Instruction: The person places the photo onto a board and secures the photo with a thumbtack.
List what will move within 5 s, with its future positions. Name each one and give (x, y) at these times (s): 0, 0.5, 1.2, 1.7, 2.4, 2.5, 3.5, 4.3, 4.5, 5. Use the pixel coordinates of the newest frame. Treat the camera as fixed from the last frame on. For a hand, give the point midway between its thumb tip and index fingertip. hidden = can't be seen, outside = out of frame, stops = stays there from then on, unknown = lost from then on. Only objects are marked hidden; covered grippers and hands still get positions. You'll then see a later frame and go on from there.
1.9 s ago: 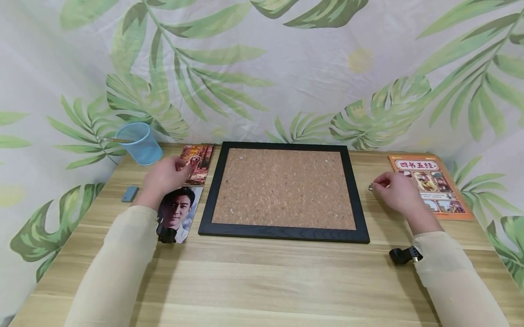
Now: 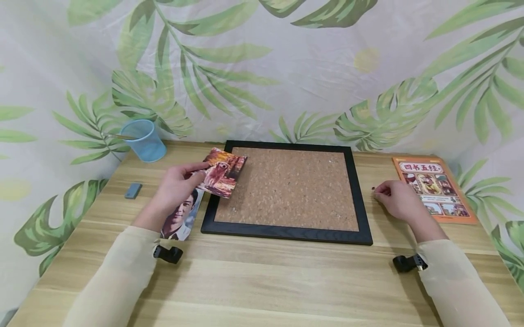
dog photo: (222, 173) (245, 180) (261, 180) stops
small metal thumbtack: (373, 189) (365, 187) (332, 181) (296, 171) (269, 161) (268, 161) (268, 163) hidden hidden hidden
left hand: (198, 168) (227, 176) (243, 181) (245, 181) (245, 182) (245, 182) (246, 182) (196, 187) (173, 196) (165, 201)
right hand: (364, 193) (354, 187) (321, 181) (287, 171) (260, 162) (259, 162) (258, 161) (262, 162) (270, 165) (315, 174)

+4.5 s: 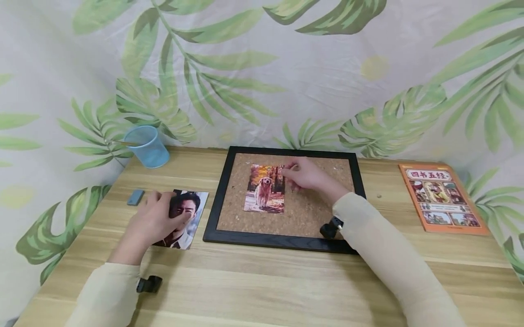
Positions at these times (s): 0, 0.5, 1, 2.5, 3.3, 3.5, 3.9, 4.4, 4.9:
portrait photo of a man: (180, 219) (178, 219) (178, 205) (319, 191) stops
small metal thumbtack: (379, 195) hidden hidden (364, 188) (317, 170) (316, 169) (319, 170) hidden hidden
left hand: (175, 203) (167, 208) (162, 189) (298, 178) stops
right hand: (273, 172) (319, 181) (363, 188) (352, 184) (308, 169) stops

